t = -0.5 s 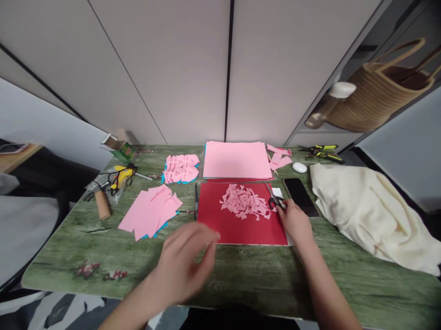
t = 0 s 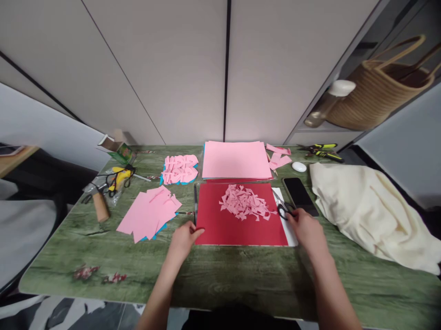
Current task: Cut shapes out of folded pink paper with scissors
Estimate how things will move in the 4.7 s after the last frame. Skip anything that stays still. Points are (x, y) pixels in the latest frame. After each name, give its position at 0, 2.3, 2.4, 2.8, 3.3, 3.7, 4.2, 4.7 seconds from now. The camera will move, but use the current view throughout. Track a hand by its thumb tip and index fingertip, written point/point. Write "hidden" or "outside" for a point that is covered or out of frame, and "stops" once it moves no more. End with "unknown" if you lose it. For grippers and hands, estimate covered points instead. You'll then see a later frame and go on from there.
red paper sheet: (240, 215) hidden (145, 176) (238, 211) (242, 192) stops
black-handled scissors: (282, 208) (287, 213) (286, 213) (289, 215) stops
heap of pink paper scraps: (244, 202) (145, 211) stops
pink paper sheet: (236, 159) (236, 159) (236, 159) (236, 159) (236, 159) (237, 158) (241, 161) (249, 221)
right hand: (288, 215)/(293, 215) (293, 223)/(297, 224) (292, 222)/(296, 223) (292, 219)/(295, 226) (293, 217)/(298, 219) (295, 221)/(296, 220) (299, 225)/(298, 223) (286, 252)/(300, 251)

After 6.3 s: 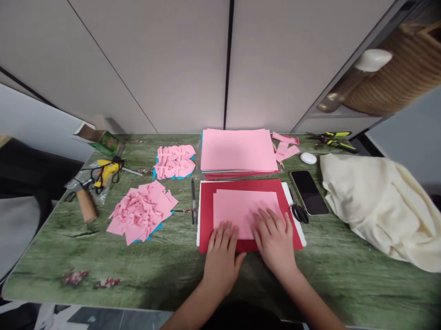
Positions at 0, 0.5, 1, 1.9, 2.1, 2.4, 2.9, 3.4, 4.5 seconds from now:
pink paper sheet: (248, 213) (249, 208) stops
left hand: (243, 251)/(238, 227) (239, 240)/(242, 225) (241, 233)/(241, 222) (238, 222)/(240, 207) (237, 222)/(240, 207) unknown

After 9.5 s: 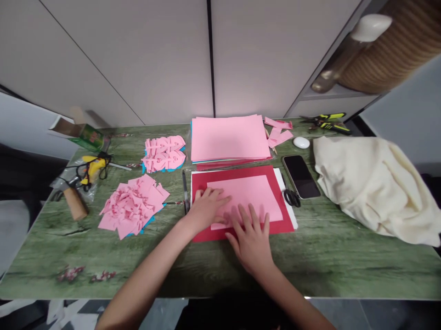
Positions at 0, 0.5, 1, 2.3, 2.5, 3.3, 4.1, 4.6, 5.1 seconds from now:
pink paper sheet: (242, 200) (242, 201) (242, 202) (241, 201) (242, 202) (279, 198) (245, 210) (244, 209) (251, 206)
left hand: (227, 220)/(232, 197) (222, 229)/(232, 198) (215, 230)/(232, 197) (215, 230)/(231, 197) (216, 233)/(232, 200) (244, 235)/(231, 200) (232, 233)/(207, 200) (228, 231)/(201, 201) (226, 227)/(204, 201)
right hand: (229, 232)/(229, 213) (252, 238)/(255, 219) (275, 235)/(276, 221) (282, 233)/(284, 223) (254, 236)/(255, 219) (294, 223)/(298, 224) (253, 230)/(251, 236) (281, 224)/(281, 231) (293, 220)/(293, 224)

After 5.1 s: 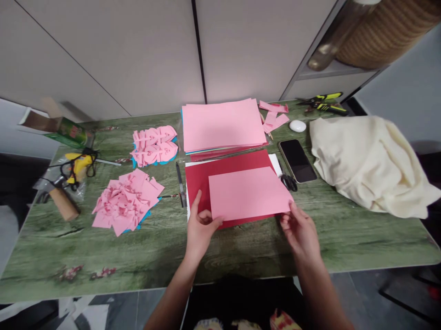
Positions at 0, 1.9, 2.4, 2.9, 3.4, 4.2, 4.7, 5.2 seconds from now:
pink paper sheet: (247, 193) (297, 190) (247, 198) (245, 199) (237, 197) (241, 198) (250, 198) (257, 195)
left hand: (223, 216)/(199, 192) (219, 238)/(218, 204) (224, 225)/(212, 197) (224, 227)/(207, 197) (223, 224)/(197, 194) (222, 221)/(198, 190) (232, 225)/(206, 194) (225, 221)/(210, 194)
right hand: (290, 204)/(290, 208) (319, 253)/(311, 247) (238, 237)/(237, 238) (235, 224)/(238, 236) (257, 214)/(261, 222) (289, 208)/(286, 214) (247, 219)/(248, 224) (255, 213)/(255, 219)

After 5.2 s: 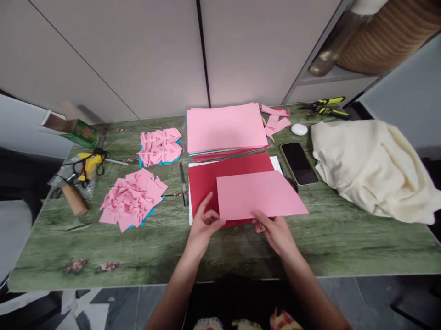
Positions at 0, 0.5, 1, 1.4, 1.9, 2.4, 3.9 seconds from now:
pink paper sheet: (257, 195) (254, 192) (239, 192) (244, 192) (250, 197) (240, 195) (246, 191)
left hand: (225, 219)/(212, 194) (232, 221)/(216, 194) (217, 221)/(198, 192) (223, 221)/(204, 193) (231, 225)/(211, 194) (220, 223)/(197, 193) (227, 224)/(212, 196)
right hand: (255, 212)/(255, 219) (234, 221)/(234, 218) (267, 206)/(268, 207) (272, 206)/(268, 210) (233, 220)/(236, 223) (268, 210)/(274, 218) (245, 218)/(245, 224)

